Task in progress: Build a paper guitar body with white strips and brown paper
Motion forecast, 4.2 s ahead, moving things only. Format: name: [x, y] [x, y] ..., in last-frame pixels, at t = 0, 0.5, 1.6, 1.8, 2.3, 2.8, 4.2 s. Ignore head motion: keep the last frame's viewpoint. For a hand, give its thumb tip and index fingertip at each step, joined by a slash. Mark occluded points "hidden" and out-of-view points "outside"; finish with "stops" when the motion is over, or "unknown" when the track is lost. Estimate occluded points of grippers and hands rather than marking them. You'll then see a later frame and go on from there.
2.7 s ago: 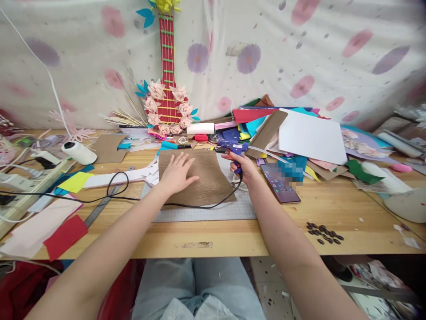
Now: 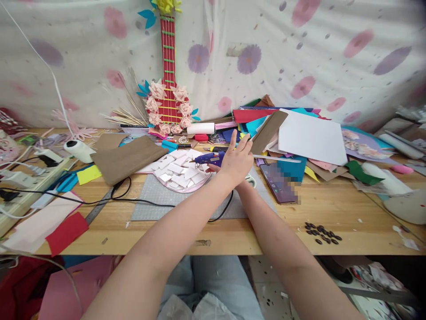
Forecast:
blue hot glue gun: [214, 159] [228, 162] [208, 152] [200, 152] [180, 145] [192, 137] [228, 145]
white paper guitar frame with strips: [174, 171] [174, 171] [180, 172] [181, 172] [182, 172] stops
left hand: [248, 157]/[251, 155] [230, 139]/[231, 138] [150, 172]/[153, 159] [146, 172]/[148, 159] [150, 174]/[152, 161] [150, 174]/[152, 161] [151, 175]/[154, 164]
right hand: [217, 150]/[219, 140] [214, 161]/[214, 167] [206, 162]/[215, 161] [198, 161]/[205, 158] [176, 156]/[184, 151] [188, 145]/[193, 145] [224, 152]/[230, 154]

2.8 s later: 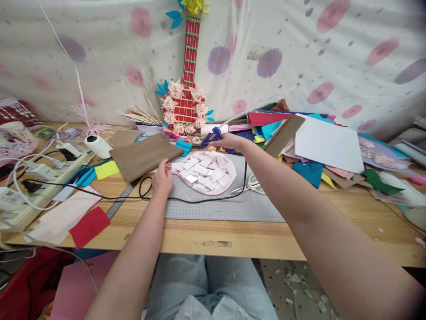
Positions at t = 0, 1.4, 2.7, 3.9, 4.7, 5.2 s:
blue hot glue gun: [211, 137] [246, 147] [246, 157] [210, 152] [198, 148] [193, 143]
right hand: [207, 145]/[211, 145] [241, 154]/[247, 156] [243, 166]/[250, 165] [208, 162]/[213, 157] [196, 157]/[203, 155] [190, 154]/[196, 149]

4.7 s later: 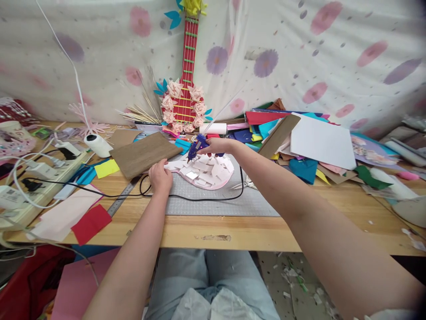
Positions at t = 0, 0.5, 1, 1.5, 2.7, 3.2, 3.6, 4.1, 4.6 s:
blue hot glue gun: [198, 146] [192, 141] [213, 132] [258, 146] hidden [258, 153] stops
brown wood-grain paper sheet: [144, 155] [144, 155] [144, 155] [146, 149] [147, 150] [146, 150] [151, 146] [166, 148] [155, 147]
white paper guitar frame with strips: [198, 169] [199, 167] [201, 166] [207, 166] stops
left hand: [165, 170]/[168, 160] [165, 170]/[168, 161] [165, 170]/[167, 160] [154, 163]/[149, 151] [158, 161]/[161, 150] [154, 165]/[152, 155] [140, 152]/[139, 154] [158, 154]/[159, 156] [118, 150]/[124, 152]
right hand: [196, 155]/[202, 153] [190, 152]/[196, 148] [209, 140]/[212, 141] [250, 149]/[251, 153] unknown

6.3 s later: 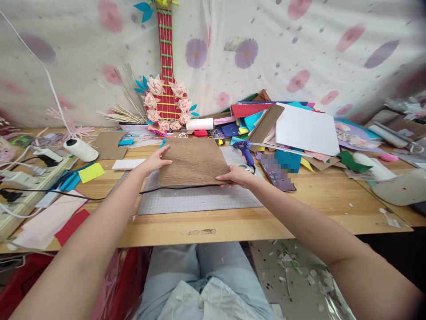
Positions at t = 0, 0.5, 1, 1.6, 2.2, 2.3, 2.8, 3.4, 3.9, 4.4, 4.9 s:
white paper guitar frame with strips: [133, 164] [133, 164] [133, 164] [133, 164] [133, 164] [133, 164] [133, 164] [133, 164] [133, 164] [133, 164] [155, 162]
left hand: [175, 161]/[172, 145] [178, 151]/[173, 141] [196, 160]/[191, 149] [195, 161]/[190, 149] [196, 161]/[190, 147] [196, 161]/[190, 147] [198, 164]/[201, 155] [201, 182]/[200, 157] [200, 186]/[200, 158] [199, 179]/[196, 151] [157, 168]/[158, 152]
right hand: [214, 180]/[218, 173] [215, 160]/[219, 151] [201, 157]/[211, 150] [200, 157]/[211, 150] [205, 153]/[214, 149] [205, 153]/[215, 149] [198, 162]/[206, 146] [202, 183]/[200, 155] [203, 187]/[198, 156] [201, 179]/[199, 150] [192, 185]/[186, 157]

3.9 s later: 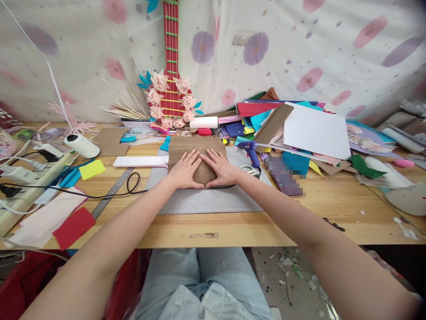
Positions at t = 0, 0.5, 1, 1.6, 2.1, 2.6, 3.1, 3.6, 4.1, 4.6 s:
left hand: [203, 187]/[203, 157] [202, 180]/[199, 150] [159, 166]/[160, 150] [157, 161]/[157, 149] [156, 160]/[158, 149] [155, 162]/[155, 150] [156, 164]/[155, 150] [153, 168]/[154, 153] [169, 149]/[171, 144] [200, 148]/[193, 142]
right hand: [206, 188]/[202, 155] [204, 180]/[203, 149] [194, 186]/[189, 157] [195, 181]/[189, 151] [197, 181]/[190, 155] [209, 159]/[208, 141] [205, 170]/[207, 148] [193, 169]/[195, 153] [190, 153]/[191, 144] [193, 153]/[190, 145]

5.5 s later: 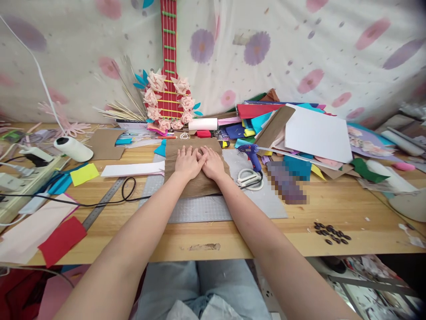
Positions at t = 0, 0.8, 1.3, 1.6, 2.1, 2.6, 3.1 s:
left hand: [205, 155]/[197, 149] [207, 157]/[197, 149] [207, 157]/[197, 149] [207, 157]/[197, 149] [204, 154]/[194, 146] [190, 152]/[187, 146] [190, 153]/[188, 147]
right hand: [197, 154]/[199, 148] [204, 154]/[207, 145] [208, 158]/[214, 151] [215, 154]/[217, 150] [235, 148]/[228, 148] [219, 153]/[222, 150] [219, 154]/[218, 152]

